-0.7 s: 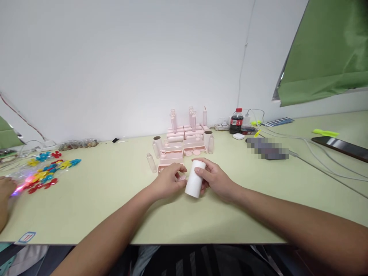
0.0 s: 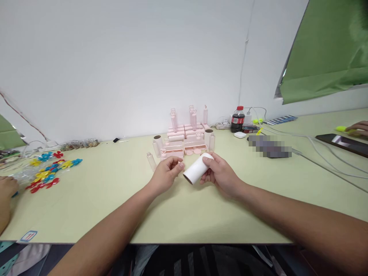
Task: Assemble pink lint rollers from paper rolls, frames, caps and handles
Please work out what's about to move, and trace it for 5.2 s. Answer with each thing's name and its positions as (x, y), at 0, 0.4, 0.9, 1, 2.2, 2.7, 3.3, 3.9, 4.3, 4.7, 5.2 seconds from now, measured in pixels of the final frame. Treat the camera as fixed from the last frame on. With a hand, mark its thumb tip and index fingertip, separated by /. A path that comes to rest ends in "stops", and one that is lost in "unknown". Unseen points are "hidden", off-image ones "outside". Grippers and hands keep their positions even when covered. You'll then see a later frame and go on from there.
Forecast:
white paper roll: (197, 169) (199, 161) (199, 163) (198, 163) (200, 158) (200, 159) (201, 156) (200, 159) (200, 159) (201, 158) (197, 166)
round pink end cap: (181, 166) (182, 164) (182, 164) (182, 164) (186, 154) (185, 155) (188, 152) (186, 157) (186, 157) (187, 155) (183, 167)
pink roller frame: (165, 168) (165, 168) (165, 168) (165, 168) (165, 168) (165, 168) (177, 167) (179, 176) (180, 171) (175, 160) (169, 159)
left hand: (185, 163)/(184, 164) (188, 168)/(183, 159) (190, 169)/(183, 158) (190, 169)/(184, 158) (182, 164)/(164, 143) (190, 176)/(186, 151) (179, 170)/(182, 154) (172, 179)/(172, 178) (176, 176)/(176, 176) (174, 159)/(180, 160) (178, 160)/(176, 152)
right hand: (202, 158)/(201, 159) (207, 156)/(204, 155) (205, 157)/(201, 158) (205, 158)/(201, 158) (207, 153)/(203, 160) (207, 153)/(202, 159) (209, 151)/(203, 155) (208, 153)/(202, 158) (207, 153)/(202, 158) (209, 152)/(203, 155) (203, 157)/(202, 165)

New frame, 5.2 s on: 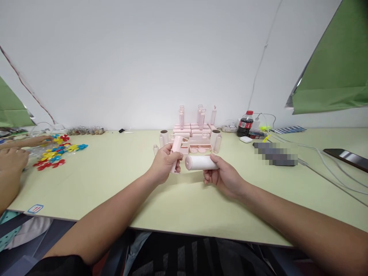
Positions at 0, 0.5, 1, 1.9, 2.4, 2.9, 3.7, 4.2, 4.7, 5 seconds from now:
white paper roll: (202, 163) (197, 172) (195, 177) (196, 172) (202, 172) (203, 172) (205, 171) (201, 169) stops
round pink end cap: (188, 163) (185, 178) (183, 185) hidden hidden hidden hidden hidden hidden hidden
pink roller frame: (176, 152) (182, 162) (189, 167) (188, 163) (189, 161) (192, 167) (192, 169) (194, 173) (198, 180) (198, 181)
left hand: (185, 154)/(183, 147) (190, 161)/(195, 156) (198, 165)/(199, 163) (192, 156)/(192, 153) (195, 163)/(189, 146) (200, 170)/(199, 166) (200, 168)/(192, 171) (193, 160)/(191, 165) (198, 167)/(190, 159) (198, 168)/(190, 158)
right hand: (209, 155)/(207, 162) (203, 161)/(200, 166) (200, 165)/(197, 169) (206, 156)/(195, 166) (209, 158)/(188, 164) (195, 177)/(196, 171) (196, 175)/(207, 175) (196, 172)/(206, 176) (194, 177)/(200, 178) (194, 178)/(200, 177)

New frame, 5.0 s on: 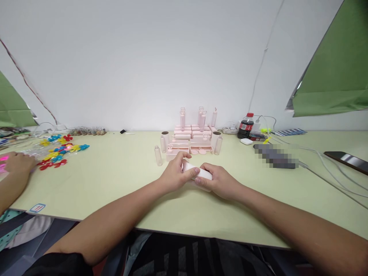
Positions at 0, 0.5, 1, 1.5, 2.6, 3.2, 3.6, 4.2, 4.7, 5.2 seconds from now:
white paper roll: (200, 172) (199, 172) (199, 172) (211, 157) (211, 163) (206, 166) (205, 166) (224, 168) (230, 165) (250, 165)
pink roller frame: (198, 182) (198, 181) (198, 181) (203, 158) (203, 166) (198, 170) (198, 170) (212, 174) (218, 169) (237, 169)
translucent pink handle: (158, 156) (158, 156) (158, 156) (158, 156) (190, 168) (186, 171) (186, 172) (202, 176) (200, 169) (213, 165)
left hand: (199, 169)/(191, 160) (199, 169)/(191, 160) (198, 169)/(191, 161) (161, 151)/(155, 142) (194, 172)/(197, 170) (192, 175)/(193, 174) (192, 175)/(187, 175) (203, 169)/(196, 169) (169, 151)/(172, 148) (195, 163)/(192, 163)
right hand: (194, 179)/(201, 178) (194, 179)/(201, 179) (194, 178)/(200, 178) (210, 154)/(205, 164) (203, 169)/(201, 163) (198, 171)/(196, 166) (195, 174)/(197, 165) (197, 189)/(196, 191) (201, 170)/(196, 166) (212, 161)/(204, 162)

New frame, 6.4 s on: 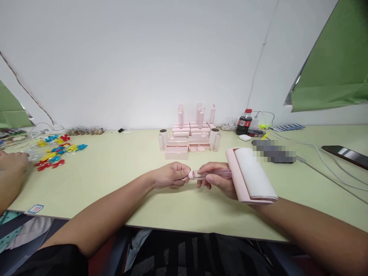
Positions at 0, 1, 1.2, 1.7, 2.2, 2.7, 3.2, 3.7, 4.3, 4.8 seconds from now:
white paper roll: (256, 174) (248, 162) (249, 164) (251, 167) (257, 174) (249, 174) (222, 155) (220, 159) (207, 153) (180, 151)
pink roller frame: (237, 176) (234, 165) (234, 167) (235, 171) (238, 175) (230, 173) (210, 173) (212, 181) (190, 165) (185, 157)
translucent pink handle: (214, 175) (211, 167) (212, 169) (213, 171) (214, 171) (210, 168) hidden hidden (203, 173) (197, 170)
pink handle cap with loop: (190, 175) (192, 169) (191, 172) (191, 174) (191, 168) (193, 166) (196, 172) (195, 174) (204, 184) (213, 194)
translucent roller cover: (177, 155) (177, 155) (177, 155) (177, 155) (177, 155) (179, 155) (181, 154) (180, 154) (181, 148) (177, 140)
left hand: (192, 170)/(185, 181) (192, 167)/(187, 176) (193, 168)/(188, 179) (194, 169)/(187, 181) (192, 162)/(185, 169) (173, 153)/(173, 147) (174, 156)/(174, 149) (175, 156)/(175, 148) (178, 153)/(176, 146) (170, 139)/(172, 143)
right hand: (206, 177)/(198, 176) (205, 167)/(198, 167) (204, 170)/(198, 170) (205, 173)/(197, 172) (199, 175)/(191, 167) (198, 171)/(192, 166) (195, 175)/(197, 172) (195, 175)/(195, 172) (193, 179)/(205, 182) (192, 177)/(201, 180)

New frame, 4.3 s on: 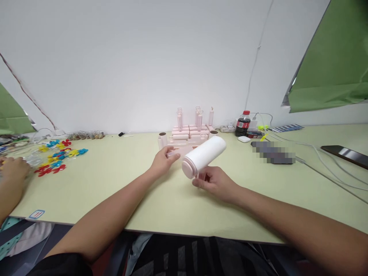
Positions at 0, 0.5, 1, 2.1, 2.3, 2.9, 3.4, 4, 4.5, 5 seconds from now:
white paper roll: (205, 155) (179, 154) (182, 154) (183, 147) (187, 134) (161, 120) hidden hidden (166, 131) (166, 131)
pink roller frame: (190, 168) (184, 160) (187, 159) (186, 153) (187, 138) (160, 116) (164, 127) stops
translucent pink handle: (202, 176) (196, 172) (197, 172) (202, 168) (201, 142) (160, 106) (163, 112) (166, 118) stops
pink handle cap with loop: (203, 187) (212, 197) (212, 197) (218, 188) (209, 148) (158, 93) (162, 108) (165, 110) stops
translucent roller cover: (180, 151) (175, 143) (180, 149) (180, 144) (182, 134) (160, 122) (164, 130) stops
white paper roll: (163, 140) (163, 140) (163, 140) (163, 140) (163, 140) (163, 140) (163, 140) (163, 140) (162, 141) (214, 156)
left hand: (178, 156)/(175, 149) (168, 142)/(171, 146) (177, 150)/(178, 149) (204, 185)/(216, 185) (199, 151)/(202, 147) (159, 99)/(157, 97) (166, 113)/(162, 110) (167, 116)/(159, 112) (164, 133)/(162, 129) (202, 169)/(197, 163)
right hand: (192, 182)/(204, 184) (191, 180)/(201, 182) (192, 178)/(201, 182) (202, 163)/(198, 178) (200, 169)/(195, 177) (186, 185)/(187, 189) (188, 190)/(189, 193) (189, 192)/(191, 195) (187, 185)/(190, 189) (212, 148)/(210, 152)

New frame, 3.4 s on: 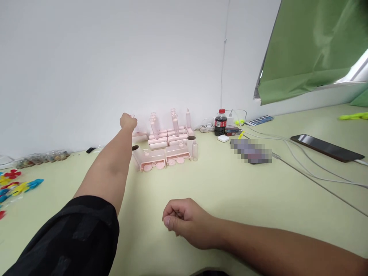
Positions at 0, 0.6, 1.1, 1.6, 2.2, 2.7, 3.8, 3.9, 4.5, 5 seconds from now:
translucent pink handle: (132, 123) (138, 128) (132, 134) stops
pink handle cap with loop: (133, 117) (136, 119) (129, 125) stops
white paper roll: (137, 156) (137, 156) (135, 157) (191, 176) (183, 191) (182, 194) (179, 206) (179, 206) (179, 207) (180, 204)
round pink end cap: hidden hidden hidden hidden hidden (164, 180) (169, 186) (169, 186) (171, 185) (174, 180)
left hand: (140, 120)/(135, 117) (141, 125)/(131, 120) (137, 147)/(135, 142) (180, 191)/(177, 180) (172, 180)/(165, 168) (165, 184)/(166, 176) (166, 187)/(165, 185) (167, 188)/(166, 186) (153, 185)/(164, 172) (151, 178)/(158, 168)
right hand: (166, 224)/(167, 226) (167, 225)/(170, 228) (165, 216)/(170, 219) (189, 163)/(188, 167) (175, 181)/(180, 182) (173, 188)/(179, 185) (170, 208)/(174, 198) (170, 207)/(174, 198) (169, 206)/(177, 198) (170, 197)/(176, 192)

